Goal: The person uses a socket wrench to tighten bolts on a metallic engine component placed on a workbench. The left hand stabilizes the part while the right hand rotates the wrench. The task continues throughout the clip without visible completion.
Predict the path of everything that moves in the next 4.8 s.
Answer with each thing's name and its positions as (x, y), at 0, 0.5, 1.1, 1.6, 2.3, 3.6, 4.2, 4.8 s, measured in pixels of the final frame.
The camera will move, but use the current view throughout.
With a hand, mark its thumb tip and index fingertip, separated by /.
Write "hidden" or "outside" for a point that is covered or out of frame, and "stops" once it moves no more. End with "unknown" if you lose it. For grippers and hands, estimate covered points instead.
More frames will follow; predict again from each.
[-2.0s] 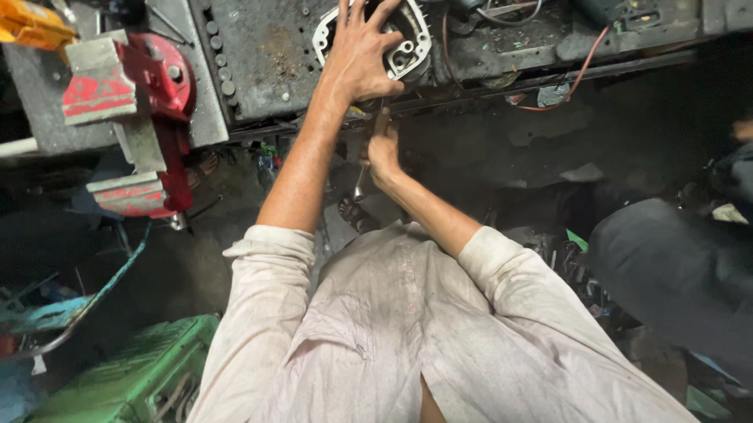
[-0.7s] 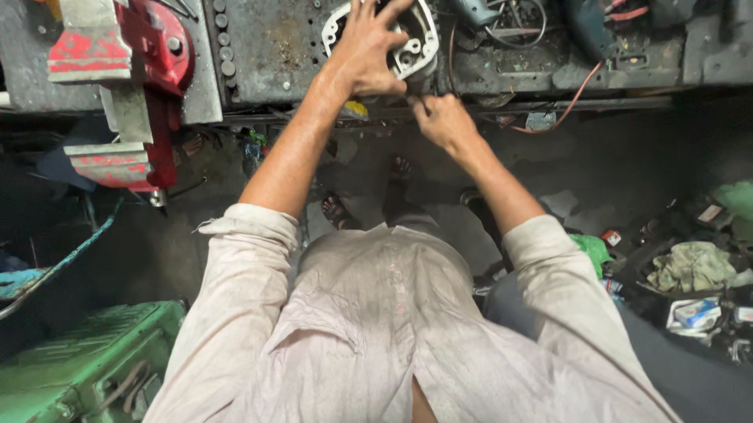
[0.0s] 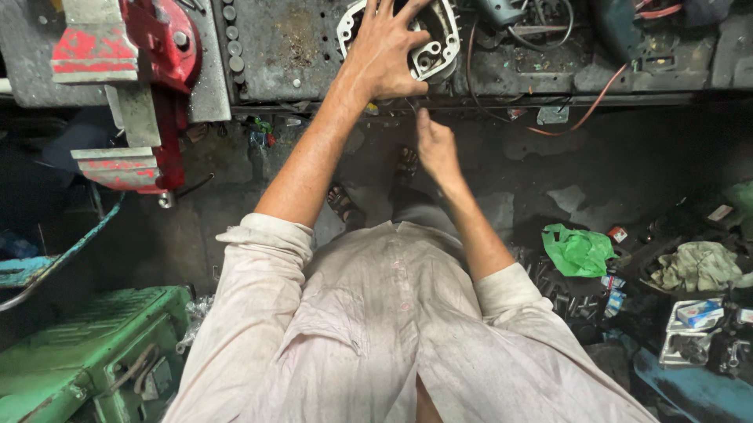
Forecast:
metal wrench with socket end: (425, 139) (407, 149) (451, 117) (443, 122) (370, 152) (387, 146) (461, 106) (367, 141)
right hand: (421, 111)/(421, 140) (414, 104)/(407, 139) (427, 94)/(443, 116) (422, 98)/(438, 121) (402, 106)/(379, 126) (406, 107)/(394, 133) (433, 92)/(443, 100) (402, 99)/(376, 121)

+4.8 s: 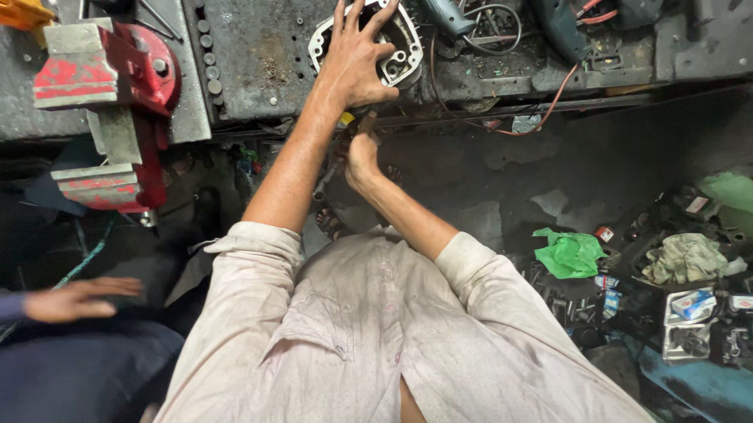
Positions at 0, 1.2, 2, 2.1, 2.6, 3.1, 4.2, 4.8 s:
metal wrench with socket end: (345, 153) (349, 157) (399, 146) (372, 159) (423, 124) (362, 158) (349, 160) (439, 117)
right hand: (375, 111)/(352, 134) (376, 112)/(358, 135) (389, 112)/(393, 141) (381, 113)/(376, 146) (390, 105)/(401, 120) (380, 118)/(368, 145) (378, 112)/(359, 137) (408, 98)/(418, 107)

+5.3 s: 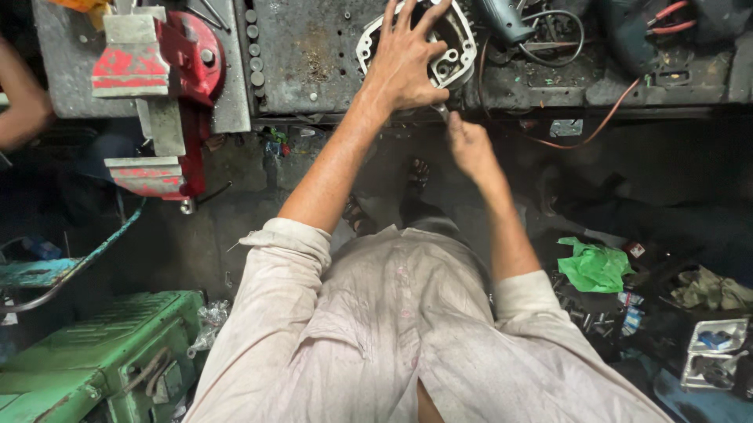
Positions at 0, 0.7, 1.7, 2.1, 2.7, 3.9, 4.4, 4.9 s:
metal wrench with socket end: (464, 141) (478, 120) (388, 155) (423, 152) (453, 133) (401, 152) (471, 127) (383, 146)
right hand: (452, 113)/(453, 142) (447, 102)/(453, 111) (420, 112)/(397, 137) (436, 111)/(421, 141) (437, 104)/(430, 113) (423, 104)/(407, 130) (445, 104)/(451, 117) (415, 108)/(391, 124)

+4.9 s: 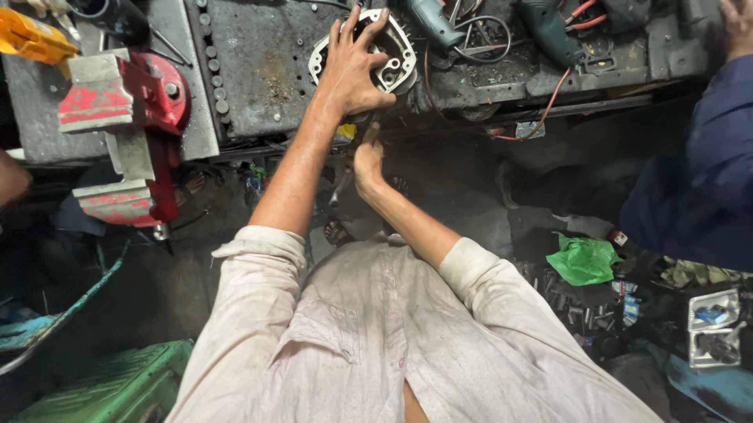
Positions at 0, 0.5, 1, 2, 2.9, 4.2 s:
metal wrench with socket end: (353, 160) (431, 122) (390, 158) (429, 134) (359, 164) (431, 128)
right hand: (378, 120)/(357, 138) (402, 112)/(406, 119) (391, 121)/(385, 147) (401, 111)/(405, 117) (382, 118)/(364, 140) (403, 113)/(415, 130)

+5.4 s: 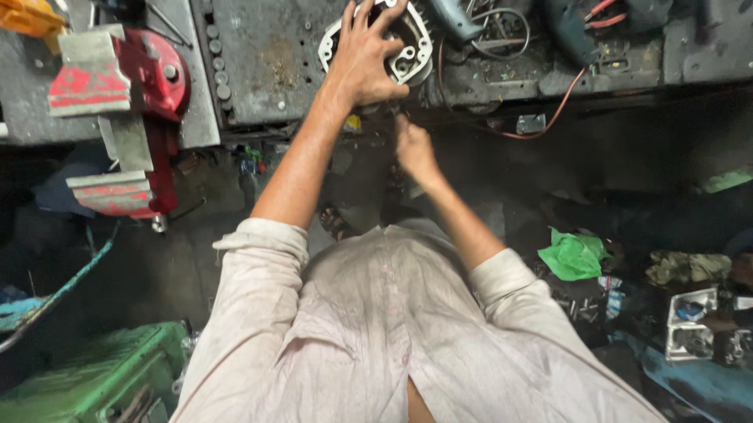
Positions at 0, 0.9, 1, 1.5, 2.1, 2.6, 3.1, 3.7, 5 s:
metal wrench with socket end: (407, 150) (431, 132) (413, 146) (405, 146) (391, 159) (442, 118) (400, 151) (447, 112) (444, 119)
right hand: (401, 115)/(397, 141) (408, 107)/(420, 127) (403, 112)/(406, 140) (399, 109)/(400, 130) (400, 117)/(391, 145) (409, 102)/(421, 118) (401, 116)/(395, 141) (412, 104)/(427, 111) (417, 101)/(428, 117)

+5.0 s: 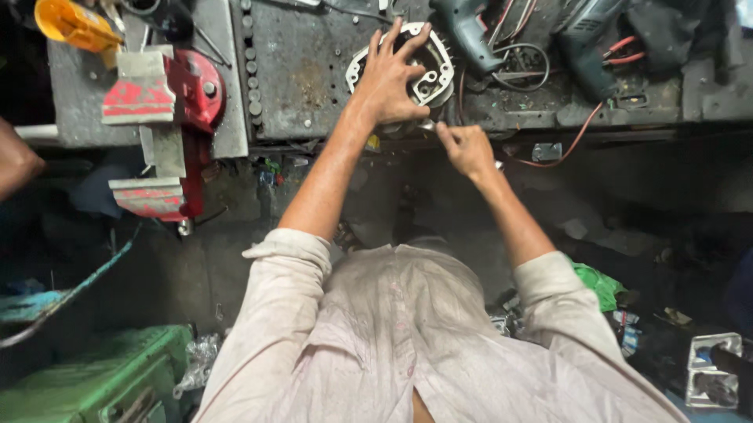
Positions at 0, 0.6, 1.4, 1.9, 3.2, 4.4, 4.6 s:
metal wrench with socket end: (462, 145) (423, 167) (381, 172) (469, 133) (450, 153) (444, 159) (403, 171)
right hand: (436, 126)/(447, 142) (419, 130)/(417, 155) (408, 133)/(388, 154) (438, 122)/(450, 130) (430, 129)/(440, 143) (430, 132)/(435, 155) (416, 133)/(404, 158)

